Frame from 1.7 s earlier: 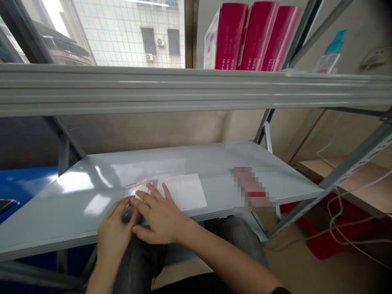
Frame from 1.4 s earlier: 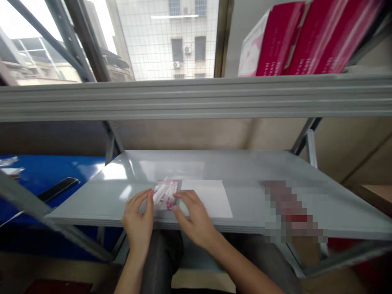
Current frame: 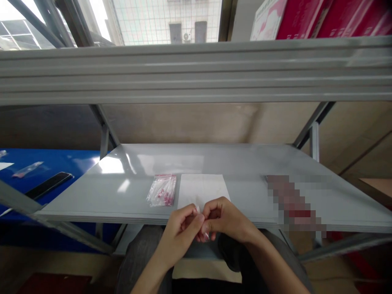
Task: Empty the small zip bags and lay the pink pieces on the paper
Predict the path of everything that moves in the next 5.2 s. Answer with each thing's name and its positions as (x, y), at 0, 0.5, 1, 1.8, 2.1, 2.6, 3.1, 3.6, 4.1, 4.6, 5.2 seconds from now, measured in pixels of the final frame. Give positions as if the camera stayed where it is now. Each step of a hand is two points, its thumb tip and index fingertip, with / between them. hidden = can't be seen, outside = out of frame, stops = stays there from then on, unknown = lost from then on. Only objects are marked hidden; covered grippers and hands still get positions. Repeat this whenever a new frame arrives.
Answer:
small clear zip bag: (202, 219) (203, 224) (202, 221) (202, 223) (197, 223) (193, 219) (188, 230) (202, 181) (203, 182) (206, 182) (209, 185)
small pink pieces: hidden hidden hidden hidden hidden hidden (187, 241) (201, 210) (209, 192) (214, 180) hidden
left hand: (206, 214)/(201, 229) (205, 217)/(199, 232) (202, 216)/(201, 236) (210, 238)/(207, 206) (205, 228)/(200, 204) (200, 220)/(198, 202) (195, 215)/(199, 203) (207, 188)/(207, 177) (203, 192)/(203, 180) (204, 191)/(202, 179) (204, 188)/(206, 179)
right hand: (198, 232)/(204, 229) (203, 226)/(203, 228) (200, 225)/(206, 228) (212, 226)/(213, 230) (210, 219)/(211, 219) (194, 220)/(189, 224) (203, 215)/(196, 212) (221, 173)/(215, 171) (220, 173)/(212, 171) (219, 174)/(211, 172) (216, 179)/(210, 173)

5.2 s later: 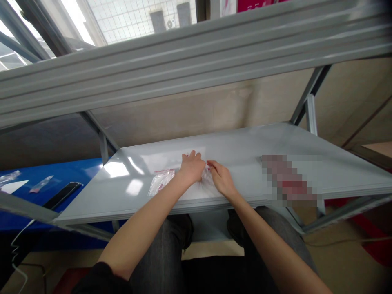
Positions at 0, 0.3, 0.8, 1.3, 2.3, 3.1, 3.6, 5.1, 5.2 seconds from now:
small clear zip bag: (206, 173) (205, 173) (195, 168) (196, 201) (215, 228) (209, 226) (195, 215) (196, 195) (201, 195)
left hand: (201, 177)/(202, 168) (200, 177)/(202, 168) (197, 170)/(194, 160) (202, 193)/(200, 185) (224, 229)/(214, 211) (219, 226)/(209, 208) (210, 210)/(194, 193) (191, 187)/(193, 192) (197, 190)/(197, 195)
right hand: (212, 167)/(206, 162) (212, 168)/(205, 162) (212, 169)/(205, 163) (220, 164)/(212, 158) (224, 189)/(224, 190) (208, 168)/(207, 168) (212, 171)/(211, 170) (211, 189)/(209, 191) (211, 192)/(205, 178)

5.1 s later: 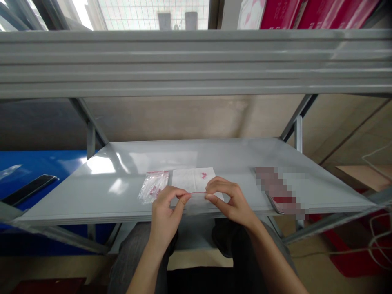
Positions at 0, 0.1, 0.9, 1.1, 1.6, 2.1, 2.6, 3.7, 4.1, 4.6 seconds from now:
small clear zip bag: (197, 203) (202, 203) (204, 206) (204, 204) (230, 192) (236, 186) stops
small clear zip bag: (153, 186) (153, 186) (153, 186) (153, 186) (153, 186) (153, 186) (154, 185) (187, 210) (191, 213) (199, 216)
left hand: (188, 193)/(189, 199) (193, 197)/(193, 202) (196, 199)/(196, 203) (193, 199)/(194, 202) (200, 184)/(199, 174) (145, 185)/(146, 180) (148, 186)/(151, 185) (194, 206)/(186, 221) (192, 206)/(192, 220) (204, 227)/(193, 197)
right hand: (208, 197)/(206, 199) (208, 199)/(204, 185) (208, 196)/(208, 198) (208, 194)/(210, 194) (234, 174)/(231, 177) (237, 167)/(237, 160) (172, 196)/(157, 186) (184, 215)/(189, 214) (189, 211)/(192, 213) (202, 212)/(203, 213)

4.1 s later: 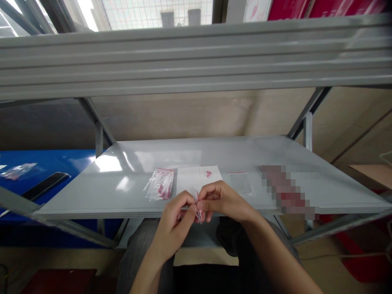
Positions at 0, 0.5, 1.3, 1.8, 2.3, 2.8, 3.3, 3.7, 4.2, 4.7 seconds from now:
small clear zip bag: (198, 209) (206, 214) (195, 224) (195, 227) (189, 174) (199, 173) (203, 172) (205, 172) (199, 172) (198, 193)
left hand: (198, 203)/(198, 217) (211, 224)/(199, 194) (191, 202)/(201, 195) (190, 200)/(202, 204) (194, 177)/(192, 167) (199, 180)/(198, 171) (199, 179)/(198, 172) (200, 178)/(199, 171) (201, 175)/(201, 165) (205, 198)/(197, 176)
right hand: (196, 207)/(199, 210) (208, 210)/(209, 210) (204, 214)/(198, 200) (201, 206)/(197, 211) (225, 163)/(218, 162) (213, 164)/(206, 162) (212, 164)/(204, 163) (211, 164)/(203, 164) (210, 165)/(203, 164) (217, 174)/(215, 163)

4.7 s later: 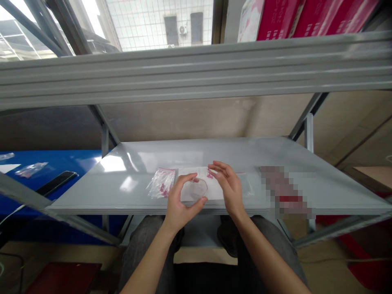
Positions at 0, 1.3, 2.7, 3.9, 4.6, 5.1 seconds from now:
small clear zip bag: (195, 189) (202, 197) (206, 198) (240, 178) stops
small clear zip bag: (162, 183) (162, 183) (162, 183) (163, 179) (200, 178) (198, 187)
left hand: (204, 195)/(196, 175) (199, 194)/(200, 199) (198, 194)/(200, 198) (165, 182)/(165, 176) (193, 194)/(206, 191) (193, 198)/(192, 179)
right hand: (215, 173)/(213, 163) (207, 196)/(206, 194) (211, 192)/(212, 193) (253, 168)/(248, 162) (209, 186)/(210, 191) (214, 189)/(216, 193)

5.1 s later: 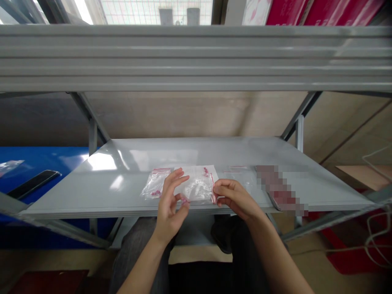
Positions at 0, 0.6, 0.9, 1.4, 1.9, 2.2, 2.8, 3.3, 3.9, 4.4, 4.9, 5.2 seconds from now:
small clear zip bag: (198, 189) (200, 206) (201, 209) (209, 211) (200, 213) (191, 227) (194, 221) (184, 186) (191, 172) (197, 172) (197, 170) (210, 172)
left hand: (189, 199)/(189, 179) (201, 203)/(197, 220) (199, 210)/(196, 220) (213, 225)/(209, 194) (211, 221)/(207, 199) (203, 209)/(208, 209) (201, 213)/(209, 206) (191, 189)/(190, 176) (191, 178)/(193, 169) (194, 178)/(195, 170) (197, 175)/(201, 165) (211, 174)/(205, 154)
right hand: (212, 189)/(214, 193) (198, 216)/(203, 215) (203, 208)/(206, 214) (213, 212)/(216, 217) (211, 202)/(216, 210) (204, 217)/(199, 213) (211, 207)/(208, 219) (230, 171)/(225, 167) (209, 162)/(202, 160) (209, 162)/(202, 160) (215, 161)/(209, 158) (220, 173)/(221, 168)

